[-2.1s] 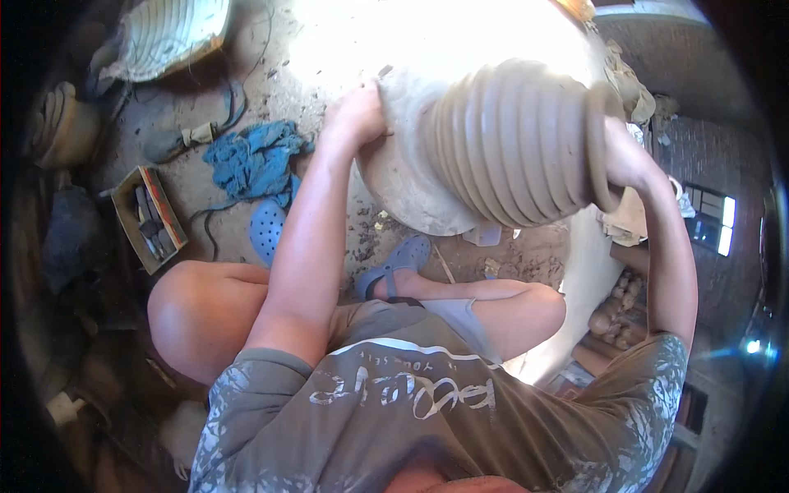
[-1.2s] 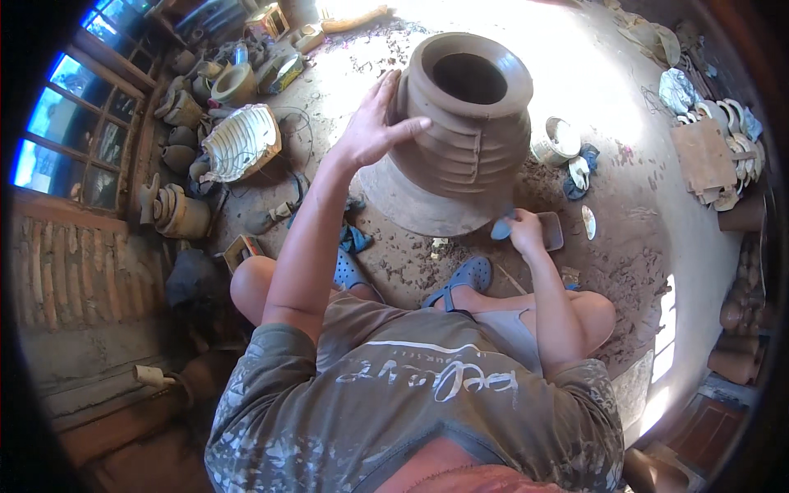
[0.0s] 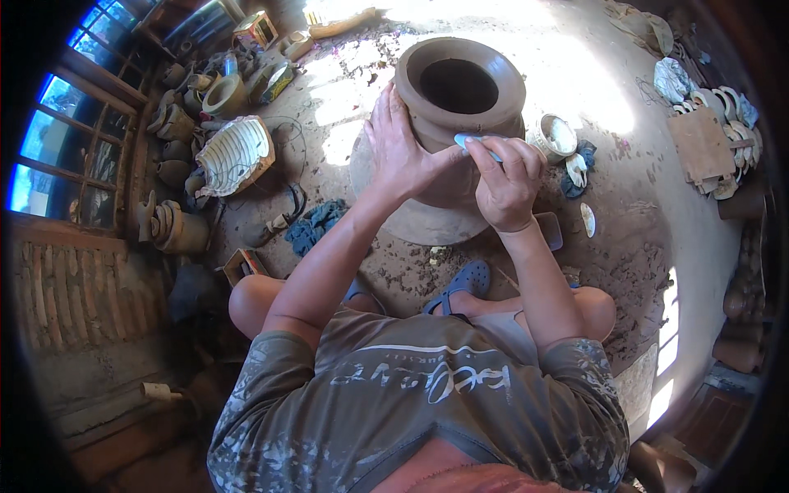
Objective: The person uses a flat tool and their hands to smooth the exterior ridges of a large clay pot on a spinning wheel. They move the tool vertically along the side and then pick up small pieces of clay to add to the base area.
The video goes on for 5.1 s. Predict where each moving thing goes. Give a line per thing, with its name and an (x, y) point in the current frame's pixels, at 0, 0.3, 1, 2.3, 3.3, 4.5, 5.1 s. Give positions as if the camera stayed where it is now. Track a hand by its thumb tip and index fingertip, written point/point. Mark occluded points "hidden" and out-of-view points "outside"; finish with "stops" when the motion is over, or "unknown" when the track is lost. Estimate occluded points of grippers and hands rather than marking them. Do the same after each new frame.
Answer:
flat blue scraper: (476, 147) (468, 146) (467, 144) (450, 137) (505, 117) (484, 192) (469, 142)
left hand: (470, 152)/(395, 83) (474, 151)/(392, 83) (472, 151)/(395, 84) (441, 174)/(388, 91) (485, 132)/(435, 81) (432, 153)/(373, 88) (467, 177)/(396, 91)
right hand: (485, 159)/(469, 140) (484, 158)/(468, 139) (486, 158)/(468, 140) (481, 132)/(478, 123) (510, 130)/(505, 111) (486, 177)/(483, 158) (480, 160)/(466, 141)

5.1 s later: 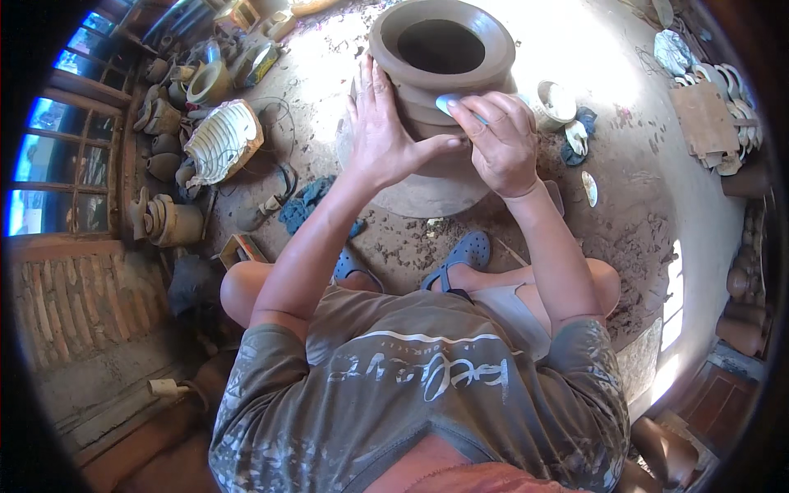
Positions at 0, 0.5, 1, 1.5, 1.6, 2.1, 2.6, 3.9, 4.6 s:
flat blue scraper: (456, 106) (460, 133) (460, 127) (460, 126) (461, 134) (460, 132) (459, 145) (453, 191) (486, 148)
left hand: (458, 144)/(375, 59) (466, 132)/(379, 60) (467, 135)/(378, 60) (467, 139)/(379, 60) (466, 139)/(380, 59) (463, 138)/(378, 58) (465, 144)/(380, 55) (458, 193)/(428, 107) (459, 161)/(382, 78)
right hand: (470, 125)/(453, 105) (479, 145)/(460, 130) (478, 139)/(460, 125) (477, 139)/(460, 122) (479, 144)/(461, 128) (475, 142)/(457, 127) (477, 155)/(460, 139) (467, 194)/(453, 183) (480, 171)/(467, 153)

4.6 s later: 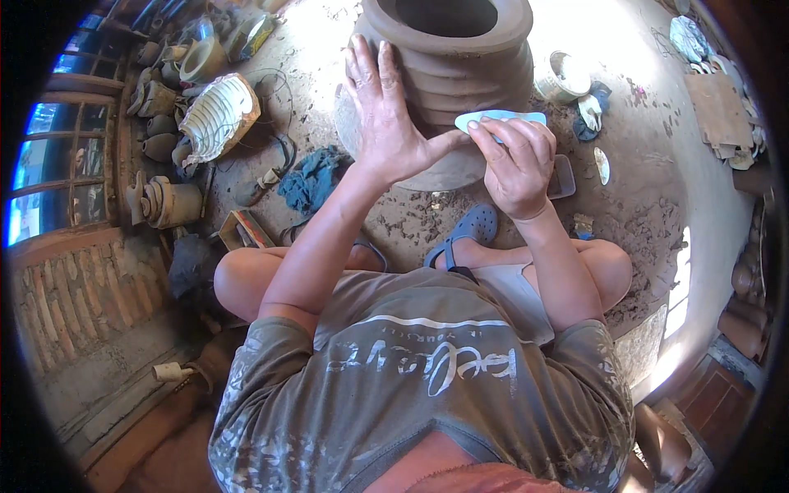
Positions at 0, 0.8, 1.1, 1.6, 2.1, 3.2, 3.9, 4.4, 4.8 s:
flat blue scraper: (497, 121) (476, 127) (473, 120) (494, 122) (475, 120) (506, 130) (494, 155) (468, 166) (471, 186)
left hand: (466, 133)/(379, 43) (469, 128)/(388, 44) (470, 128)/(388, 45) (397, 104)/(372, 79) unknown
right hand: (490, 145)/(475, 125) (493, 144)/(475, 128) (490, 133)/(473, 118) (507, 139)/(495, 122) (493, 132)/(476, 117) (495, 155)/(483, 135) (508, 159)/(500, 145) (467, 165)/(490, 116) (468, 162)/(484, 111)

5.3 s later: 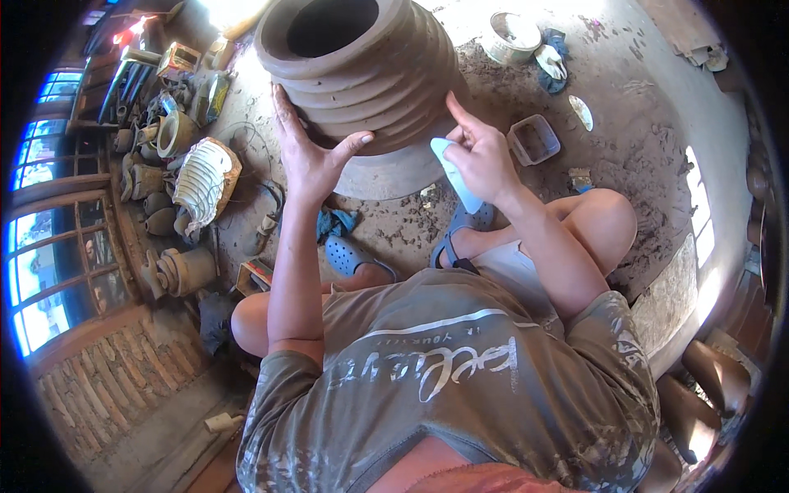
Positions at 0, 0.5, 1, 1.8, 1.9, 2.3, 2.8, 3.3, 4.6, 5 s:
large ribbed clay pot: (357, 71) (360, 70) (359, 67) (309, 81) (315, 75) (336, 71) (332, 72) (332, 73) (321, 71) (327, 63)
flat blue scraper: (456, 175) (447, 202) (432, 232) (480, 166) (493, 151) (461, 65) (416, 143) (449, 119) hidden hidden
left hand: (374, 136)/(272, 88) (359, 138)/(267, 86) (383, 132)/(289, 95) (340, 123)/(297, 98) (311, 113)/(256, 90) (347, 119)/(266, 80) (359, 121)/(265, 92) (348, 122)/(258, 91) (364, 76)/(252, 59) (344, 69)/(255, 52)
right hand: (449, 147)/(448, 97) (440, 182)/(430, 138) (426, 214)/(403, 178) (479, 153)/(474, 145) (494, 140)/(488, 131) (454, 52)/(449, 29) (400, 118)/(411, 58) (440, 112)/(429, 85) (277, 14)/(263, 14) (275, 36)/(264, 37)

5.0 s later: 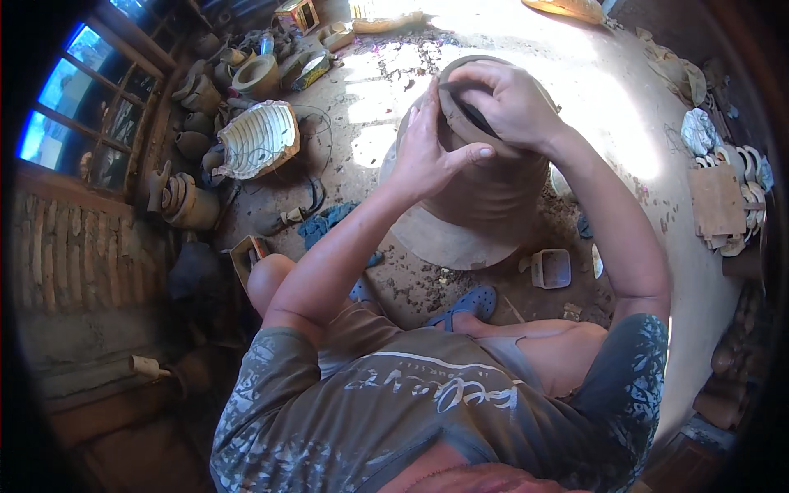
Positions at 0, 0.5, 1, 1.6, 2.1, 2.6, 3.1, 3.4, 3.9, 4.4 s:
large ribbed clay pot: (483, 142) (482, 141) (479, 140) (487, 155) (482, 152) (504, 165) (508, 163) (506, 161) (506, 161) (481, 158)
flat blue scraper: hidden hidden (540, 120) (556, 120) (550, 152) (542, 185) (508, 198) (480, 255) (527, 198) (519, 176)
left hand: (492, 156)/(427, 81) (488, 157)/(429, 76) (513, 173)/(426, 98) (467, 160)/(437, 89) (450, 165)/(437, 98) (461, 220)/(464, 175) (477, 197)/(506, 147) (454, 242)/(478, 227) (495, 204)/(511, 186) (520, 149)/(492, 142)
right hand: (465, 91)/(454, 82) (477, 83)/(464, 73) (549, 128)/(536, 121) (565, 134)/(557, 117) (489, 197)/(485, 188) (541, 178)/(540, 159) (497, 203)/(494, 187) (495, 256)/(490, 235) (542, 209)/(528, 205) (528, 179)/(524, 177)

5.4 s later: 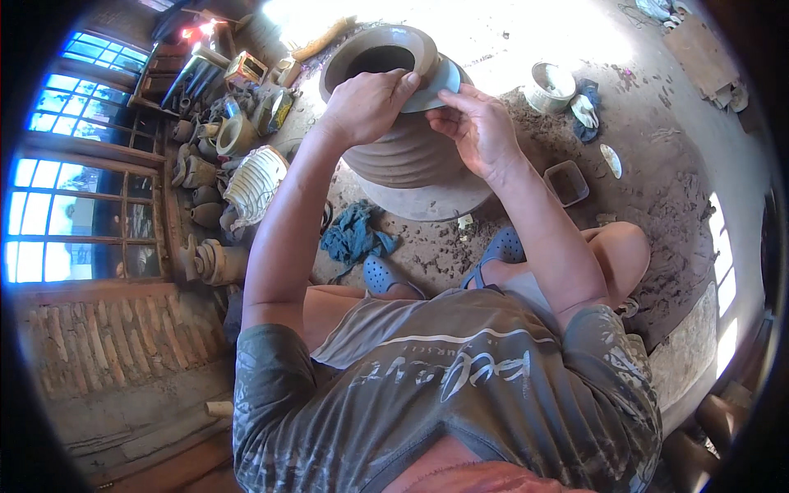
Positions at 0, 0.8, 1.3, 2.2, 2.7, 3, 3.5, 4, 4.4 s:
large ribbed clay pot: (392, 105) (398, 108) (393, 108) (402, 109) (405, 107) (402, 104) (413, 99) (400, 102) (398, 104)
flat blue scraper: (432, 86) (428, 90) (433, 89) (443, 51) (440, 38) (408, 98) (499, 75) (461, 133) (463, 101)
left hand: (417, 75)/(404, 88) (405, 65)/(404, 71) (400, 70)/(389, 84) (409, 66)/(395, 81) (407, 69)/(396, 83) (390, 65)/(397, 60) (424, 232)/(418, 210) (409, 116)/(394, 80) (397, 114)/(393, 81)
right hand: (445, 92)/(434, 87) (434, 91)/(423, 89) (439, 89)/(430, 91) (456, 64)/(447, 49) (449, 40)/(441, 28) (429, 104)/(421, 91) (492, 69)/(472, 68) (469, 122)/(435, 97) (465, 105)/(447, 96)

